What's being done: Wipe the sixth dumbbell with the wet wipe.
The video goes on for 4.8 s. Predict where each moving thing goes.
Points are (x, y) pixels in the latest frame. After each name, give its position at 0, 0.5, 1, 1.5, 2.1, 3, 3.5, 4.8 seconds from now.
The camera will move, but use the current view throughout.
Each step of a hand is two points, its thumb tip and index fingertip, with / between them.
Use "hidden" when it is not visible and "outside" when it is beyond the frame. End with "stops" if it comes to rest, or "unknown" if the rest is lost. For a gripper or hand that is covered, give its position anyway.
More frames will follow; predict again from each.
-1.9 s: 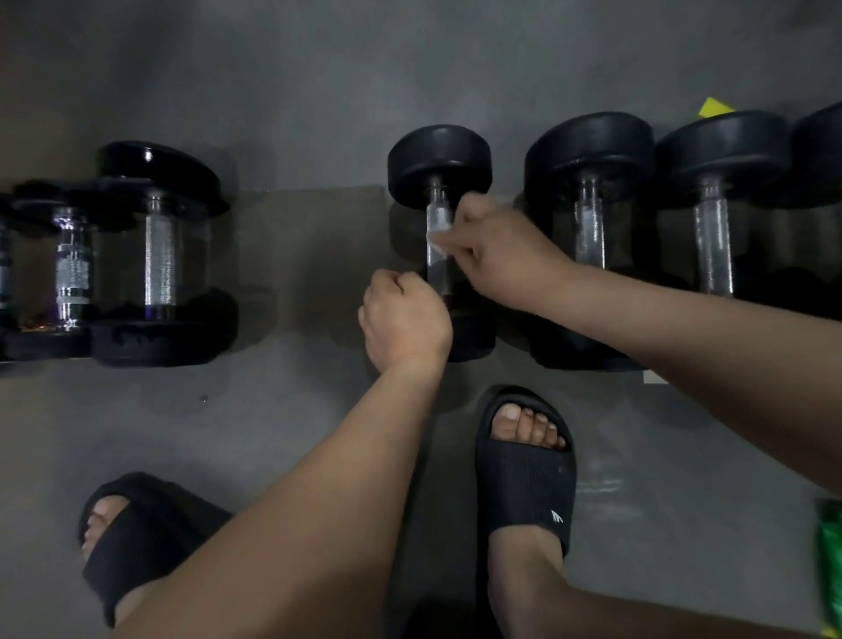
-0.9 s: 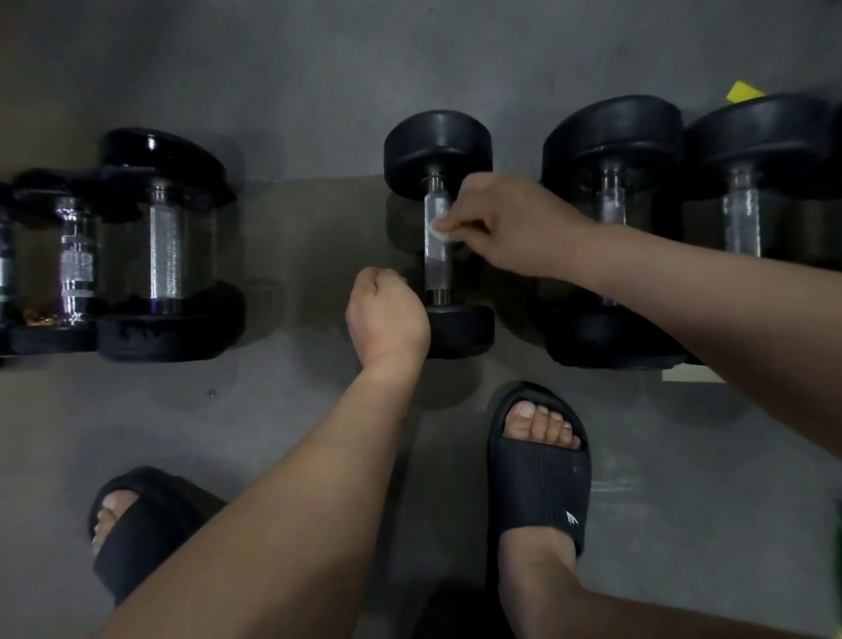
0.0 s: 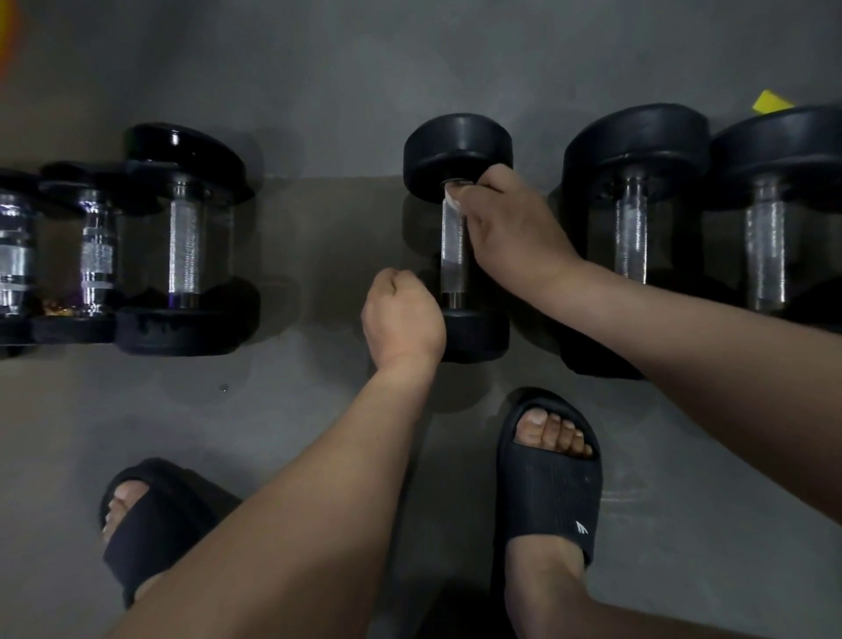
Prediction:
small black dumbbell with chrome handle: (454, 242) (454, 242) (454, 242) (452, 242) (445, 242) (437, 242) (434, 241) (421, 241)
white wet wipe: (453, 195) (458, 196) (467, 202) (467, 196) (445, 207) (439, 234) (428, 248) (421, 239)
left hand: (399, 279)/(418, 286) (399, 278)/(419, 286) (398, 280)/(420, 284) (398, 279)/(421, 284) (390, 283)/(412, 286) (374, 284)/(398, 287) (364, 290)/(389, 290) (357, 283)/(369, 287)
right hand: (454, 206)/(455, 210) (475, 201)/(458, 198) (475, 199)/(459, 190) (475, 194)/(463, 195) (444, 217)/(449, 225) (443, 245)/(446, 253) (431, 249)/(429, 251) (429, 240)/(417, 243)

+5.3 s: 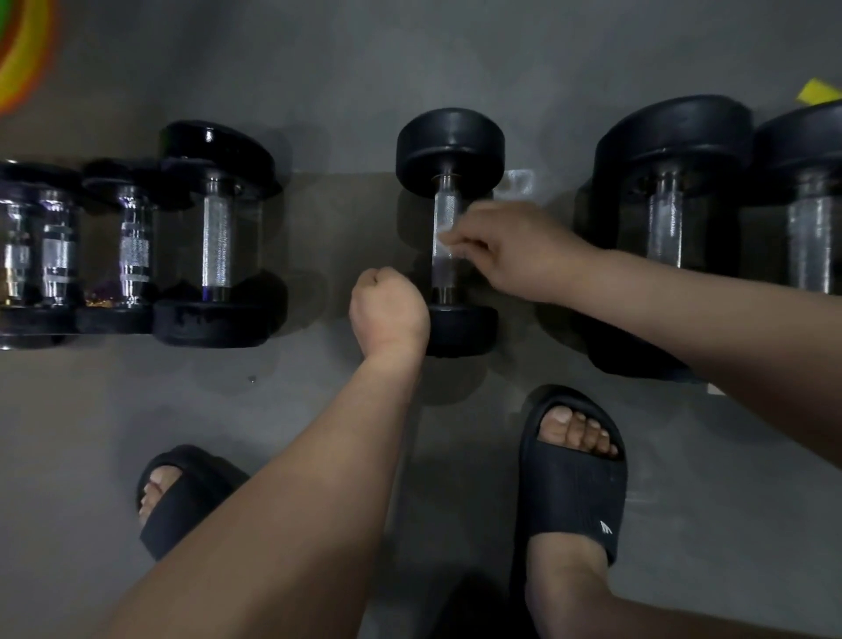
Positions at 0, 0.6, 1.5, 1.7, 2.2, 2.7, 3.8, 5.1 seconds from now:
small black dumbbell with chrome handle: (446, 237) (447, 237) (449, 235) (447, 237) (434, 236) (428, 236) (414, 236) (405, 235)
white wet wipe: (443, 244) (443, 196) (442, 241) (448, 208) (439, 213) (439, 199) (413, 203) (406, 244)
left hand: (383, 279)/(396, 281) (384, 280)/(403, 280) (388, 275)/(410, 279) (383, 276)/(404, 278) (362, 282)/(382, 283) (350, 274)/(369, 282) (351, 269)/(366, 269) (340, 272)/(362, 273)
right hand: (453, 247)/(445, 249) (453, 195)/(448, 197) (460, 242)/(441, 235) (457, 224)/(454, 221) (444, 219)/(451, 229) (444, 205)/(451, 215) (423, 213)/(418, 207) (414, 247)/(410, 247)

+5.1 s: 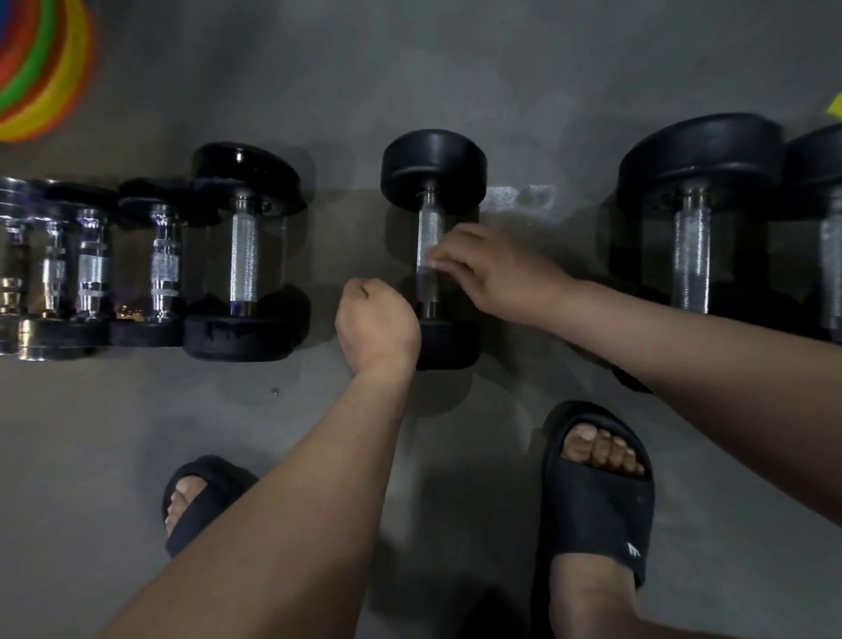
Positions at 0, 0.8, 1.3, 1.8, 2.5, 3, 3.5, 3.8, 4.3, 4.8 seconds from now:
small black dumbbell with chrome handle: (429, 252) (431, 254) (432, 251) (431, 253) (429, 252) (427, 252) (426, 253) (427, 252) (421, 251) (403, 253)
white wet wipe: (430, 261) (429, 221) (422, 274) (423, 231) (424, 269) (426, 298) (422, 230) (424, 257) (423, 211) (395, 252)
left hand: (366, 289)/(386, 289) (370, 288)/(390, 291) (370, 287)/(390, 290) (369, 286)/(391, 288) (366, 288)/(385, 286) (361, 288)/(381, 287) (363, 286)/(382, 286) (365, 285)/(385, 288) (353, 290)/(373, 290) (318, 289)/(335, 295)
right hand: (439, 264)/(434, 264) (427, 226)/(422, 207) (439, 278)/(424, 276) (431, 233)/(423, 235) (437, 282)/(429, 283) (448, 308)/(443, 316) (421, 235)/(415, 236) (428, 272)/(418, 266) (426, 217)/(420, 212) (399, 261)/(393, 256)

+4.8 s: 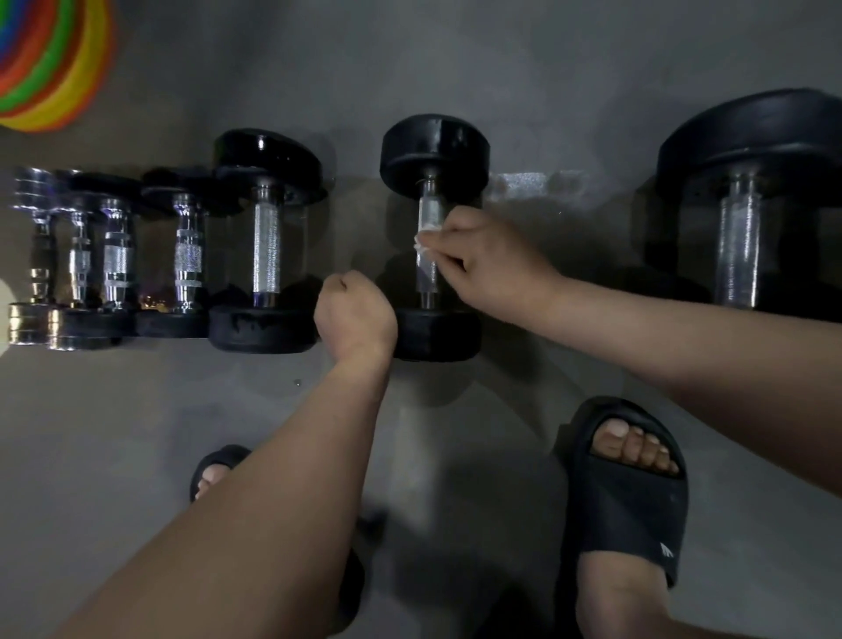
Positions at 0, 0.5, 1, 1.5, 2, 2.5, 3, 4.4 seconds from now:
white wet wipe: (422, 242) (425, 216) (423, 212) (423, 290) (417, 225) (422, 287) (420, 302) (432, 239)
left hand: (343, 280)/(358, 286) (363, 268)/(377, 273) (361, 262)/(382, 273) (355, 266)/(377, 277) (352, 266)/(373, 276) (331, 275)/(347, 280) (412, 328)/(404, 301) (410, 254)/(405, 246)
right hand: (427, 251)/(420, 246) (426, 224)/(422, 219) (428, 217)/(420, 214) (453, 298)/(427, 300) (421, 230)/(410, 227) (430, 293)/(419, 287) (437, 296)/(430, 290) (442, 215)/(442, 220)

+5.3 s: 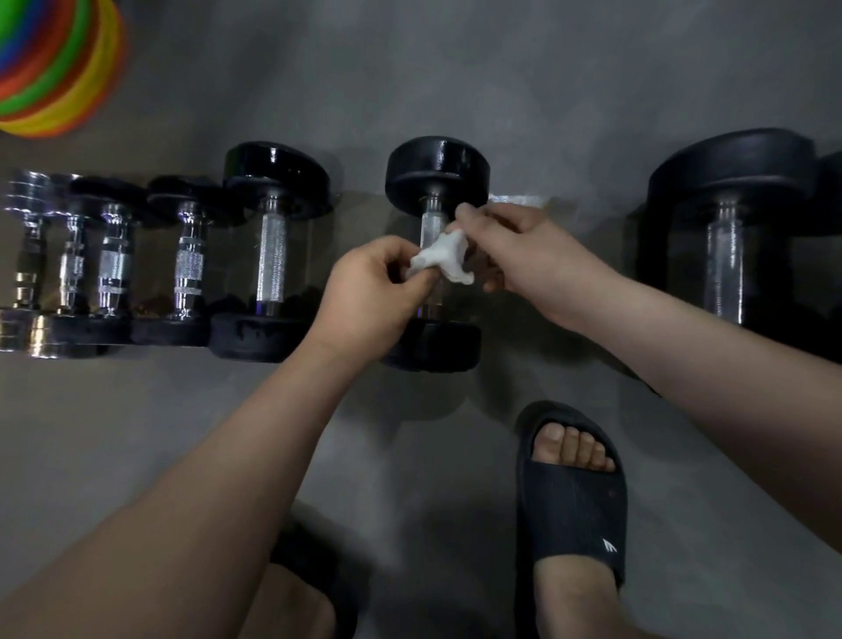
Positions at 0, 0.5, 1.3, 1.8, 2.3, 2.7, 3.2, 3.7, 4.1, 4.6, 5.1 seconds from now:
small black dumbbell with chrome handle: (432, 256) (432, 256) (431, 255) (426, 255) (425, 256) (420, 255) (425, 255) (426, 257) (417, 254) (402, 253) (383, 253)
white wet wipe: (445, 257) (449, 263) (440, 250) (427, 237) (424, 221) (413, 267) (412, 227) (411, 242) (412, 264) (392, 278) (381, 256)
left hand: (436, 269)/(427, 275) (430, 253)/(415, 254) (378, 285)/(384, 283) (371, 281)/(381, 281) (367, 284)/(382, 285) (355, 289)/(374, 286) (360, 289)/(378, 286) (359, 290)/(376, 286) (342, 295)/(359, 287) (318, 271)/(333, 264) (310, 262)/(327, 265)
right hand: (458, 215)/(450, 237) (449, 264)/(453, 262) (436, 246)/(434, 242) (429, 242)/(428, 237) (431, 225)/(436, 229) (421, 270)/(414, 268) (414, 234)/(415, 235) (414, 247)/(414, 249) (417, 262)/(407, 261) (409, 284)/(397, 282) (398, 268)/(376, 259)

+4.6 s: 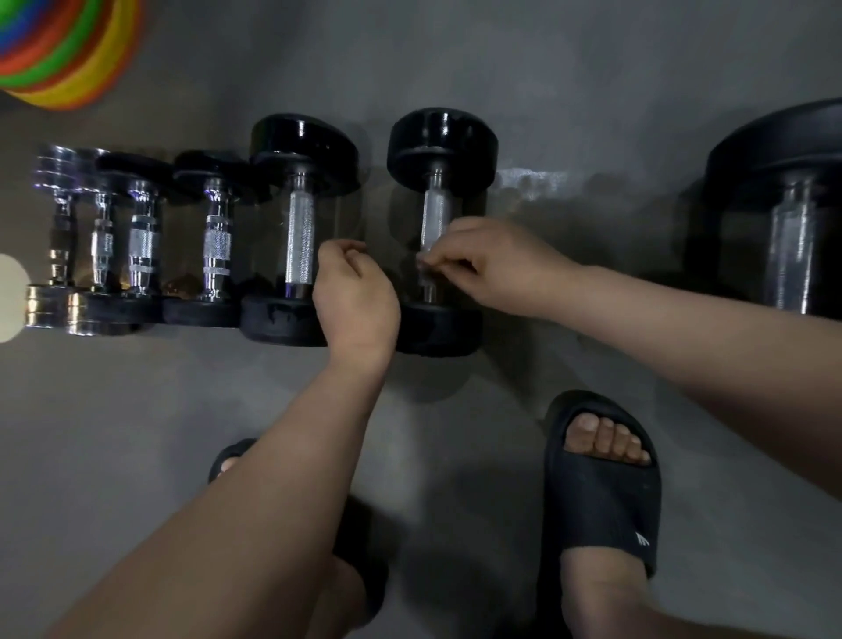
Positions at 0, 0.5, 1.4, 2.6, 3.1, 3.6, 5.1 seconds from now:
small black dumbbell with chrome handle: (435, 235) (415, 235) stops
white wet wipe: (425, 262) (414, 239) (412, 193) (429, 205) (434, 199) (432, 234) (403, 245)
right hand: (443, 269)/(430, 267) (431, 251)/(409, 241) (426, 208)/(411, 171) (433, 212)/(443, 225) (429, 191)/(426, 209) (424, 233)/(427, 241) (414, 258)/(413, 254)

